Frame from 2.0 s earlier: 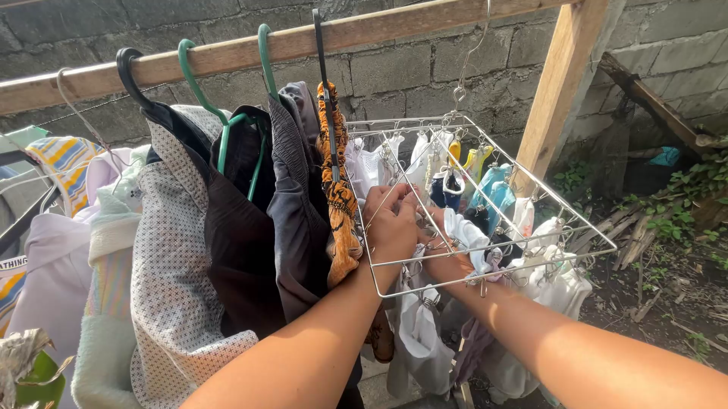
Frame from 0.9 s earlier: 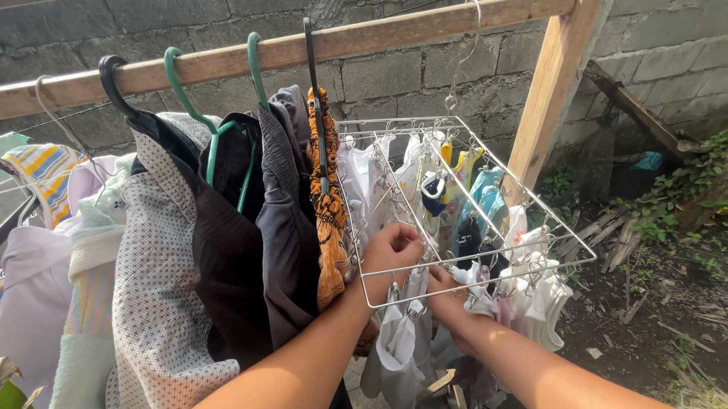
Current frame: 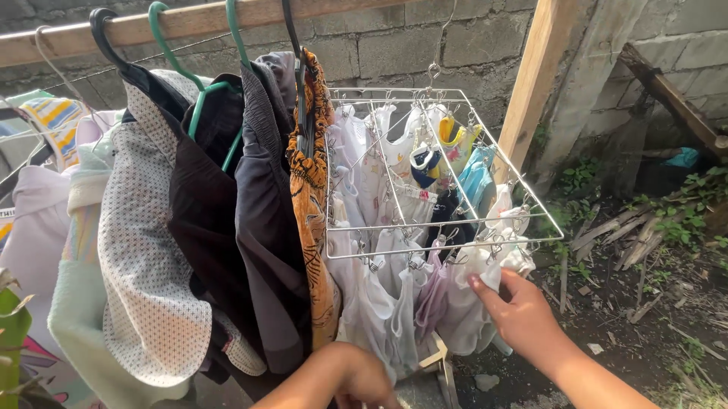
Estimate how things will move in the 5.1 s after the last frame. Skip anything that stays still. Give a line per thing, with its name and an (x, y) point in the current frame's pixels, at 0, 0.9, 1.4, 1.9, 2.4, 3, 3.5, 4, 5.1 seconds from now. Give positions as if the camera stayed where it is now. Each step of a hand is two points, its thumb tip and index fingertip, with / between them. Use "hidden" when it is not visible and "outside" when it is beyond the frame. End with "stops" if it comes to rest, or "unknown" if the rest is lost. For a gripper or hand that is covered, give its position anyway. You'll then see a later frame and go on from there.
lilac tank top: (431, 293) (468, 318) (463, 370) outside (453, 403) (441, 388) (524, 368) (484, 361) outside
left hand: outside (477, 293)/(445, 263) (467, 302)/(452, 286) (489, 273)/(472, 271) (468, 283)/(440, 263) (445, 241)/(434, 243) (476, 392)/(465, 371) (462, 346)/(477, 341) (472, 405)/(469, 365)
right hand: (473, 284)/(475, 288) (502, 303)/(514, 302) (464, 296)/(448, 281) (450, 330)/(449, 301) (446, 314)/(448, 301) (437, 340)/(454, 358) (572, 242)/(531, 259) (660, 293)/(595, 303) (643, 370)/(568, 304)

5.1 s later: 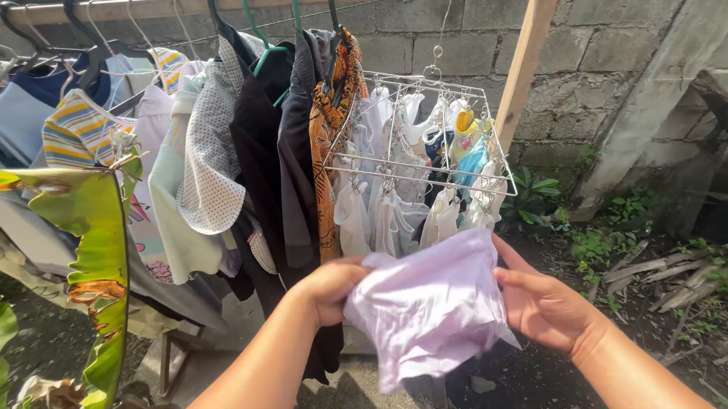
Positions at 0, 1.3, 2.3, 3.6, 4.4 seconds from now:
lilac tank top: (430, 304) (427, 300) (449, 300) (397, 282) (421, 309)
left hand: (380, 278)/(396, 269) (346, 300)/(346, 283) (408, 248)/(413, 255) (418, 217)/(414, 228) (351, 259)/(346, 270)
right hand: (498, 270)/(474, 233) (506, 230)/(501, 236) (502, 210)/(488, 209) (457, 298)/(450, 304) (472, 257)/(470, 262)

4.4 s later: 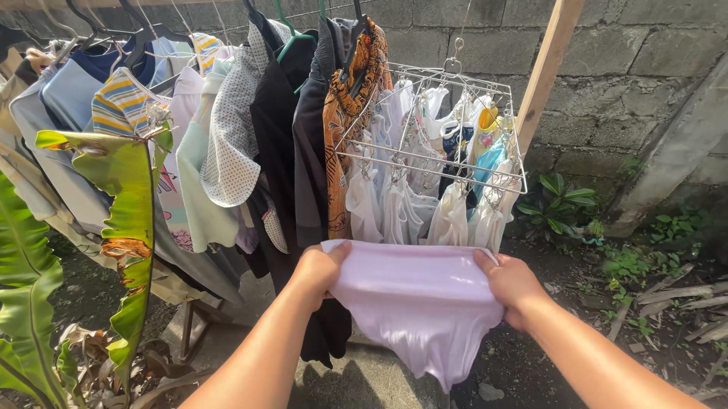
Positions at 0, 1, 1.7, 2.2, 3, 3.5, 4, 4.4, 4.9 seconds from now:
lilac tank top: (416, 301) (421, 277) (411, 288) (387, 309) (413, 295) (443, 262) (386, 266) (381, 245) (378, 237)
metal clip hanger with small garments: (438, 127) (438, 127) (438, 127) (438, 127) (438, 127) (438, 127) (416, 126) (425, 129) (423, 129)
left hand: (352, 244)/(349, 256) (364, 235)/(360, 237) (328, 265)/(361, 272) (350, 246)/(381, 268) (378, 225)/(386, 228) (357, 207)/(355, 211) (393, 190)/(396, 182) (398, 161)/(414, 169) (400, 165)/(401, 161)
right hand: (473, 256)/(472, 261) (490, 244)/(486, 248) (476, 260)/(450, 266) (429, 285)/(401, 306) (495, 258)/(484, 255) (577, 263)/(568, 262) (395, 209)/(404, 209) (407, 196)/(407, 202) (400, 190)/(405, 196)

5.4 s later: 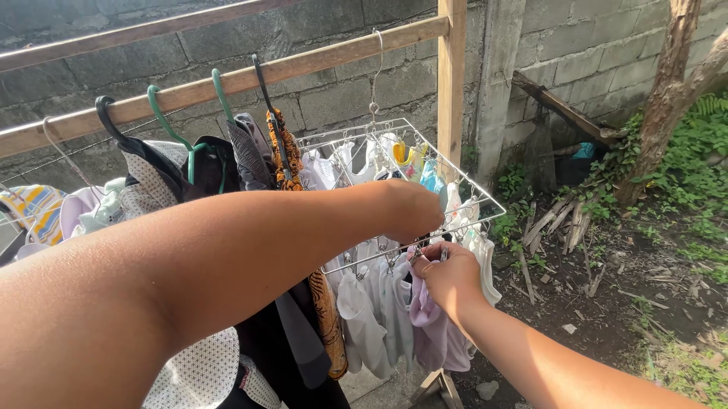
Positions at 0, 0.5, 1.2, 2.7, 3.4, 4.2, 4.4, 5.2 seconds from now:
lilac tank top: (436, 320) (421, 311) (434, 318) (418, 319) (541, 288) stops
white tank top: hidden hidden hidden hidden hidden (580, 346) (569, 302) (646, 353)
left hand: (407, 232)/(410, 227) (403, 235)/(408, 225) (420, 239)/(428, 240) (422, 244)/(429, 244) (418, 262)/(446, 258) (505, 303)/(501, 300) (457, 291)/(444, 292) (491, 315)/(483, 318)
right hand: (412, 258)/(418, 260) (423, 253)/(423, 249) (466, 280)/(466, 269) (445, 265)/(444, 260) (457, 274)/(471, 263) (518, 299)/(503, 313) (547, 276)/(535, 289) (548, 363)/(530, 369)

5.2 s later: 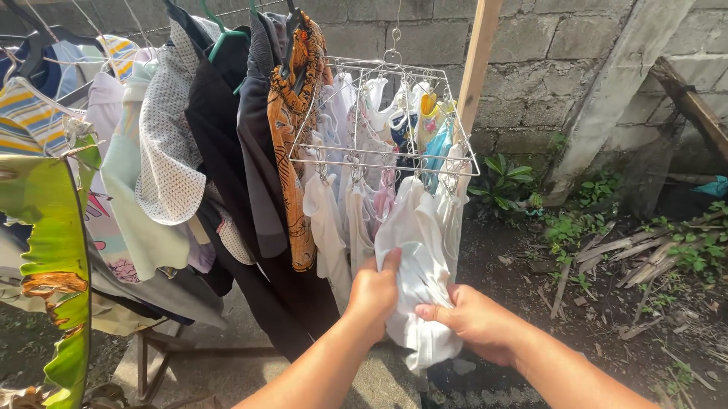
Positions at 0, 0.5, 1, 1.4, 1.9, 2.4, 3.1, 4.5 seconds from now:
white top with pink floral print: (455, 193) (455, 193) (454, 207) (453, 216) (453, 226) (455, 264) (461, 259) (433, 212)
white tank top: (415, 270) (410, 199) stops
white tank top with teal print: (447, 227) (450, 245) (458, 290) (451, 292) (409, 250) (410, 245) (413, 238) (413, 238)
left hand: (396, 250)/(400, 256) (432, 262)/(421, 255) (430, 232)/(426, 252) (461, 259)/(457, 268) (394, 262)/(382, 263) (460, 264)/(434, 241) (458, 237)/(447, 245) (425, 135)/(437, 144)
right hand: (420, 303)/(413, 309) (450, 234)/(444, 237) (486, 287)/(468, 288) (441, 302)/(434, 311) (442, 222)/(463, 204) (463, 268)/(442, 274) (474, 254)/(479, 251) (433, 173)/(441, 172)

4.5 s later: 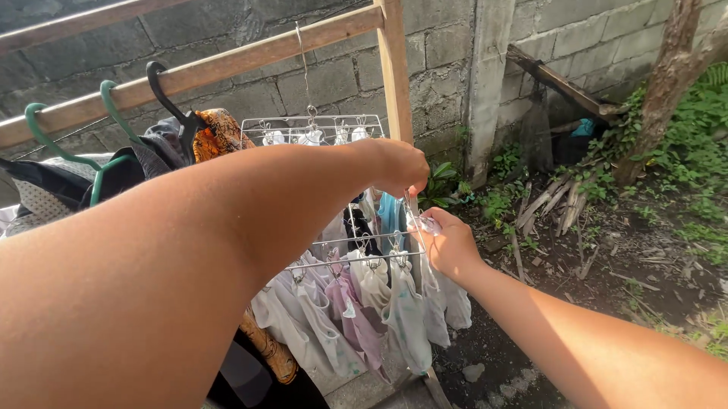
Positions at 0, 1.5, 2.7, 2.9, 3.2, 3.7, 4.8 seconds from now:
white top with pink floral print: (444, 278) (477, 293) (525, 269) (520, 250) (554, 240) (578, 239) (591, 216)
left hand: (396, 194)/(410, 198) (416, 222)/(415, 217) (543, 221)/(514, 216) (515, 167)/(478, 171) (516, 166)/(476, 160) (618, 237)/(536, 206) (552, 248)/(542, 238)
right hand: (415, 227)/(422, 222) (443, 234)/(438, 231) (552, 167)/(536, 172) (527, 252)/(510, 245) (583, 212)/(570, 216) (552, 166)/(544, 155) (641, 95)/(609, 109)

